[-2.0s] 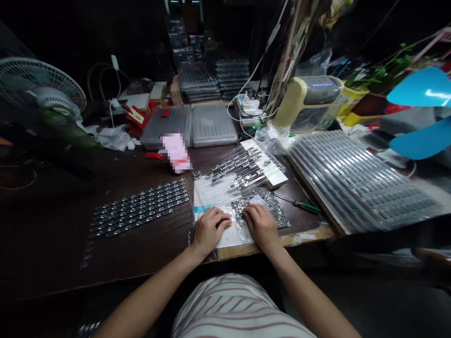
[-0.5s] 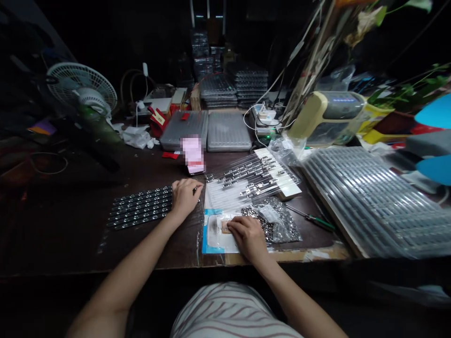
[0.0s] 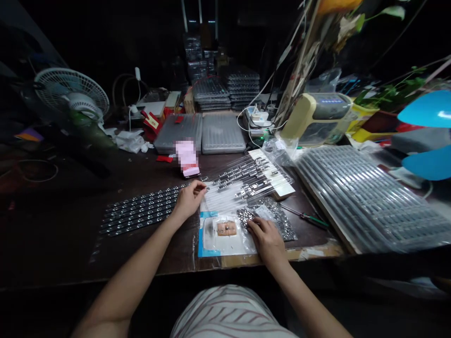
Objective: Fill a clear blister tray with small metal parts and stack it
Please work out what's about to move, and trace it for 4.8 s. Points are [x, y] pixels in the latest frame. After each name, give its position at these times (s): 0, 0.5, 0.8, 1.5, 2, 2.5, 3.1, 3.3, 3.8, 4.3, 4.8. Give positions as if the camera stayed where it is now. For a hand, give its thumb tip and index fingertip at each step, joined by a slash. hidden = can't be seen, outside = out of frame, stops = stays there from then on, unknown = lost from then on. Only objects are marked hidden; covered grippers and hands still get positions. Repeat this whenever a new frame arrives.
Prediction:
small black metal clip with thin wire: [199, 192] [217, 228] [222, 228] [215, 225] [216, 224] [221, 223] [202, 218] [196, 216] [182, 213] hidden hidden
small black metal clip with thin wire: hidden hidden hidden hidden hidden hidden hidden hidden hidden [203, 178] [208, 212]
left hand: [205, 190]/[207, 186] [221, 228]/[223, 226] [228, 228]/[229, 225] [220, 222]/[222, 221] [220, 222]/[222, 221] [226, 221]/[228, 219] [235, 229]/[237, 228] [236, 230]/[237, 229] [191, 207]/[190, 208] [203, 179]/[204, 179] [212, 212]/[216, 210]
right hand: [251, 228]/[247, 221] [250, 222]/[245, 220] [253, 222]/[244, 216] [226, 227]/[224, 225] [232, 228]/[228, 218] [249, 223]/[245, 218] [252, 221]/[249, 222] [254, 222]/[248, 215] [225, 226]/[226, 227] [237, 227]/[234, 217] [248, 222]/[245, 221]

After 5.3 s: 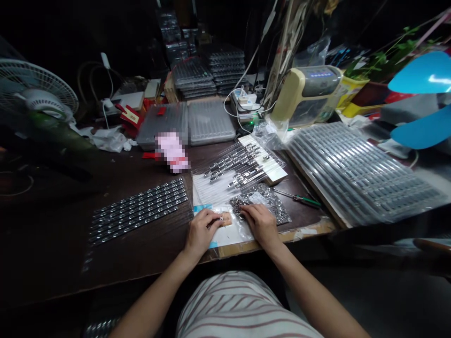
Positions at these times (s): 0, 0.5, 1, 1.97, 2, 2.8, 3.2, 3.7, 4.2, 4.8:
small black metal clip with thin wire: [217, 220] [217, 220] [208, 216] hidden hidden [188, 206] [170, 209] hidden hidden hidden
small black metal clip with thin wire: hidden hidden hidden hidden hidden hidden hidden [207, 178] [214, 219] [218, 220]
left hand: [222, 219]/[223, 217] [221, 219]/[223, 218] [212, 214]/[214, 212] [230, 219]/[231, 218] [230, 219]/[231, 218] [198, 202]/[198, 202] [177, 205]/[178, 202] [211, 178]/[210, 179] [217, 219]/[220, 216] [222, 220]/[223, 219]
right hand: [243, 211]/[240, 208] [236, 214]/[232, 212] [224, 217]/[221, 211] [247, 210]/[241, 206] [247, 210]/[241, 206] [223, 219]/[225, 219] [218, 220]/[216, 218] [247, 214]/[243, 212] [246, 210]/[242, 210] [242, 211]/[238, 210]

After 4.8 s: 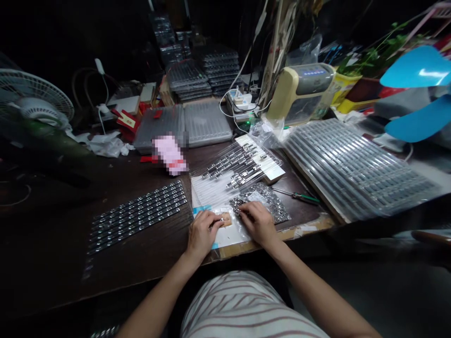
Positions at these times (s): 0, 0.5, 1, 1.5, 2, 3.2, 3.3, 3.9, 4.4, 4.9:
small black metal clip with thin wire: [218, 221] [209, 218] [223, 220] [203, 212] [184, 204] hidden hidden hidden hidden hidden
small black metal clip with thin wire: hidden hidden hidden hidden hidden [199, 188] [204, 204] [208, 221] stops
left hand: [222, 221]/[222, 219] [213, 216]/[215, 215] [228, 218]/[230, 216] [229, 221]/[231, 219] [194, 202]/[193, 201] [203, 190]/[208, 185] [205, 203]/[211, 200] [211, 220]/[215, 216] [212, 221]/[215, 219] [212, 223]/[216, 221]
right hand: [241, 211]/[237, 210] [220, 219]/[218, 215] [243, 212]/[241, 210] [247, 212]/[243, 212] [225, 219]/[226, 220] [244, 210]/[241, 209] [244, 210]/[241, 208] [231, 207]/[229, 207] [192, 190]/[195, 191] [191, 179]/[189, 178]

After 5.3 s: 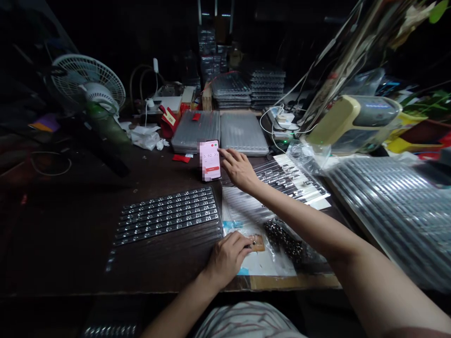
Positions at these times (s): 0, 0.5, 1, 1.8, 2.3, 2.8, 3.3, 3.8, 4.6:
small black metal clip with thin wire: [250, 244] [248, 243] [249, 242] [248, 243] [248, 239] [246, 239] [257, 245] [260, 245] [244, 236]
left hand: [250, 249]/[253, 247] [250, 248]/[253, 247] [250, 248]/[254, 247] [250, 248]/[253, 247] [245, 240]/[250, 239] [247, 239]/[248, 238] [255, 245]/[258, 242] [258, 246]/[259, 244] [244, 235]/[246, 232]
right hand: [224, 167]/[221, 166] [221, 162]/[218, 161] [222, 162]/[218, 160] [223, 166]/[219, 165] [276, 235]/[269, 231] [258, 242]/[255, 242] [275, 243]/[272, 241] [275, 242]/[270, 239] [277, 244]/[273, 233]

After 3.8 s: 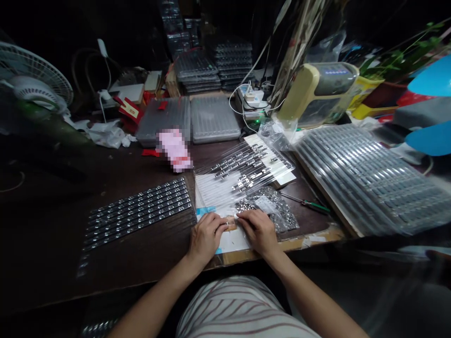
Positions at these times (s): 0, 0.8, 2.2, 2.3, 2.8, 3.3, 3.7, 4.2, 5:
small black metal clip with thin wire: [223, 223] [207, 218] hidden hidden [162, 223] [147, 229] [149, 229] stops
small black metal clip with thin wire: hidden hidden hidden hidden hidden hidden [211, 174] [206, 205] [223, 224]
left hand: [227, 225]/[229, 222] [211, 217]/[214, 214] [234, 225]/[237, 225] [235, 224]/[238, 224] [168, 219]/[167, 217] [155, 225]/[155, 221] [215, 176]/[215, 173] [211, 205]/[215, 201] [226, 225]/[229, 222]
right hand: [241, 219]/[237, 217] [244, 220]/[241, 211] [256, 214]/[247, 207] [255, 215]/[246, 209] [224, 223]/[224, 222] [228, 223]/[225, 217] [257, 222]/[252, 213] [252, 216]/[249, 214] [252, 218]/[247, 215]

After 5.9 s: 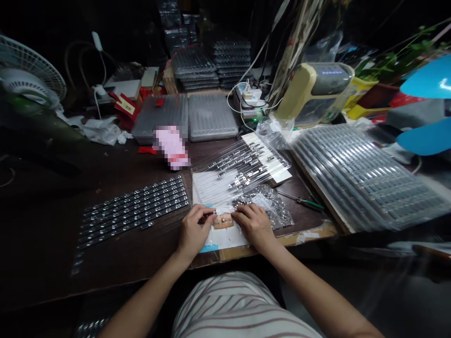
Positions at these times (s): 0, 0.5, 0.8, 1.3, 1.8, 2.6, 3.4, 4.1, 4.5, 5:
small black metal clip with thin wire: [208, 216] hidden hidden hidden hidden [174, 214] hidden hidden hidden hidden
small black metal clip with thin wire: hidden hidden hidden hidden hidden hidden [209, 165] [210, 219] [220, 220] [221, 220]
left hand: [213, 213]/[216, 211] [233, 222]/[234, 218] [232, 222]/[235, 219] [232, 220]/[234, 218] [232, 221]/[234, 218] [185, 208]/[186, 208] [213, 164]/[212, 164] [215, 220]/[218, 216] [223, 221]/[225, 218] [223, 220]/[225, 219]
right hand: [236, 217]/[232, 214] [244, 213]/[237, 209] [244, 212]/[237, 209] [242, 213]/[236, 211] [242, 213]/[236, 211] [227, 220]/[228, 220] [227, 220]/[223, 214] [246, 213]/[243, 211] [250, 215]/[248, 216] [250, 214]/[243, 209]

